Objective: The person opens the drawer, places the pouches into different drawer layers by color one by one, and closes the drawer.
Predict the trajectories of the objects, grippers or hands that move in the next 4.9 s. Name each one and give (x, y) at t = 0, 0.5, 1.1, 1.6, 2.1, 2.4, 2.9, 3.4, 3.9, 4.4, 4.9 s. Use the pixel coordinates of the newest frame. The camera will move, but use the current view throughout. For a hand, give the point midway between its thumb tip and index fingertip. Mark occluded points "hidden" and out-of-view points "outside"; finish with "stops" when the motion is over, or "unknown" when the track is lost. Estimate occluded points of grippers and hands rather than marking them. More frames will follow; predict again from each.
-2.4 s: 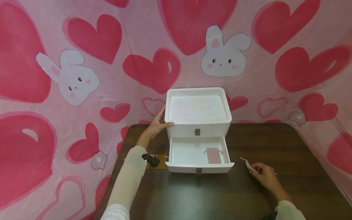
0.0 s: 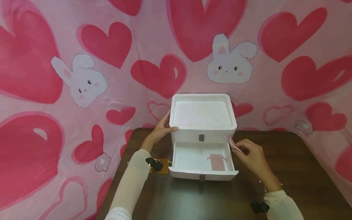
pink drawstring pouch: (234, 145) (226, 147) (218, 148) (210, 148) (206, 150) (205, 151) (204, 153) (203, 154) (204, 160) stops
right hand: (235, 150) (226, 150) (218, 151) (209, 152) (205, 155) (205, 156) (204, 157) (203, 157) (203, 155) (204, 154) (209, 154)

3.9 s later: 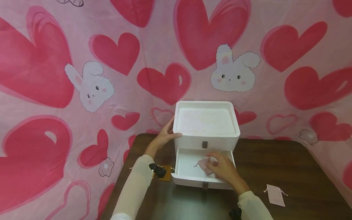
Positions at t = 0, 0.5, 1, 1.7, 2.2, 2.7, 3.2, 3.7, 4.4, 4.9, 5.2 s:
right hand: (206, 161) (207, 160) (212, 161) (218, 160) (227, 159) (237, 159) (242, 160) (248, 162) (263, 166) (277, 166) (287, 169)

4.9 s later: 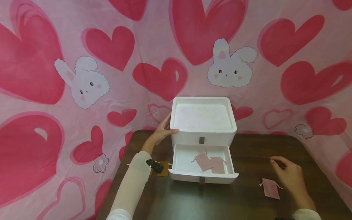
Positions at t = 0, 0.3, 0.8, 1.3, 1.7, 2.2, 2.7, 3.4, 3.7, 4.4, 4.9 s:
pink drawstring pouch: (271, 188) (271, 188) (271, 188) (271, 188) (270, 188) (270, 186) (268, 186) (269, 187) (268, 187) (268, 183) (266, 169)
right hand: (273, 161) (282, 164) (284, 172) (278, 178) (273, 181) (270, 185) (269, 186) (271, 188) (271, 188) (272, 183) (271, 169)

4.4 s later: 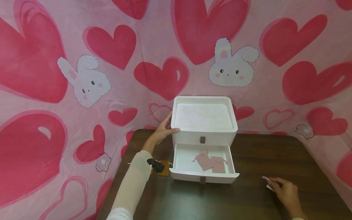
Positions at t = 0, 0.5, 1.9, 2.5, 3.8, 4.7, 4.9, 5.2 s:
pink drawstring pouch: (269, 183) (268, 169) (260, 156) (257, 155) (219, 147) (200, 149) (196, 151) (189, 153)
right hand: (273, 183) (271, 169) (263, 155) (259, 152) (218, 145) (197, 149) (192, 151) (187, 153)

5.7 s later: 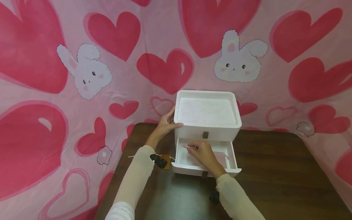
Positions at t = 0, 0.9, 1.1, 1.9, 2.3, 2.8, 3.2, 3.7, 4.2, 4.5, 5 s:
pink drawstring pouch: (190, 150) (190, 158) stops
right hand: (187, 149) (187, 146) (188, 146) (194, 152) (199, 160) (204, 178) (206, 182) (203, 183) (202, 180) (202, 182) (202, 179)

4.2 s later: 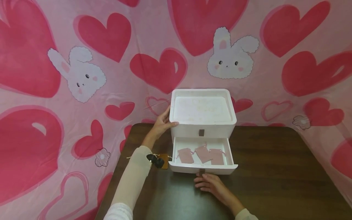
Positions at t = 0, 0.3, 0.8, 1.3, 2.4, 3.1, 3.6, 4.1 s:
white plastic drawer: (202, 156) (202, 157) (202, 157) (202, 154) (201, 144) stops
right hand: (199, 178) (199, 179) (198, 176) (198, 170) (198, 149) (197, 144) (198, 145) (198, 150)

